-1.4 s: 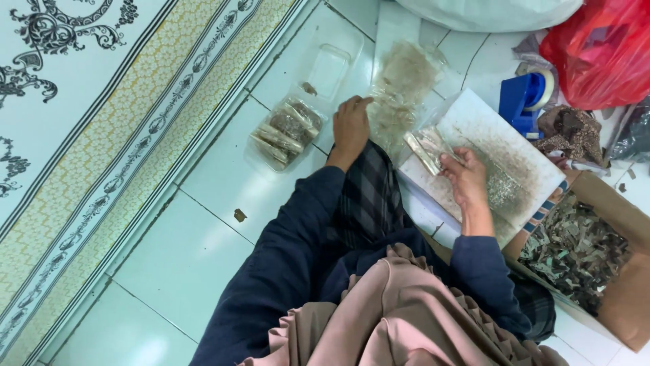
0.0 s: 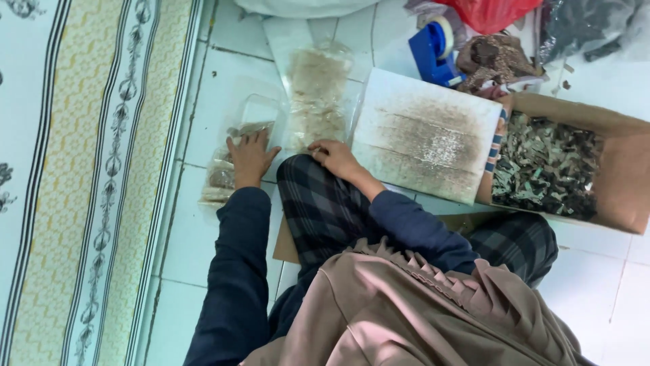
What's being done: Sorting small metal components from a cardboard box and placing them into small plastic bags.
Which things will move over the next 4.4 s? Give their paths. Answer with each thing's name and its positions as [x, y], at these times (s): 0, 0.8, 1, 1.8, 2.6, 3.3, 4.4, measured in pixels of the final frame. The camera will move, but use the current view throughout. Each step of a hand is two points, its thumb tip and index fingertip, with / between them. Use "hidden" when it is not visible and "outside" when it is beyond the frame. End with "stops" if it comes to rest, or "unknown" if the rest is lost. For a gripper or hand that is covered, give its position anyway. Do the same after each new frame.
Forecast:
brown patterned cloth: [495, 61] [495, 61] [495, 61] [543, 87] [456, 169] [420, 173] [452, 180]
left hand: [280, 147]/[263, 133] [429, 106]/[435, 94] [491, 100]/[495, 88] [535, 121]/[531, 115] [441, 195]/[444, 186] [404, 160]/[421, 159] [441, 189]/[439, 175]
right hand: [312, 151]/[307, 145] [510, 151]/[509, 142] [546, 158]/[543, 149] [562, 164]/[539, 153] [477, 204]/[457, 178] [502, 211]/[457, 187] [494, 179]/[461, 171]

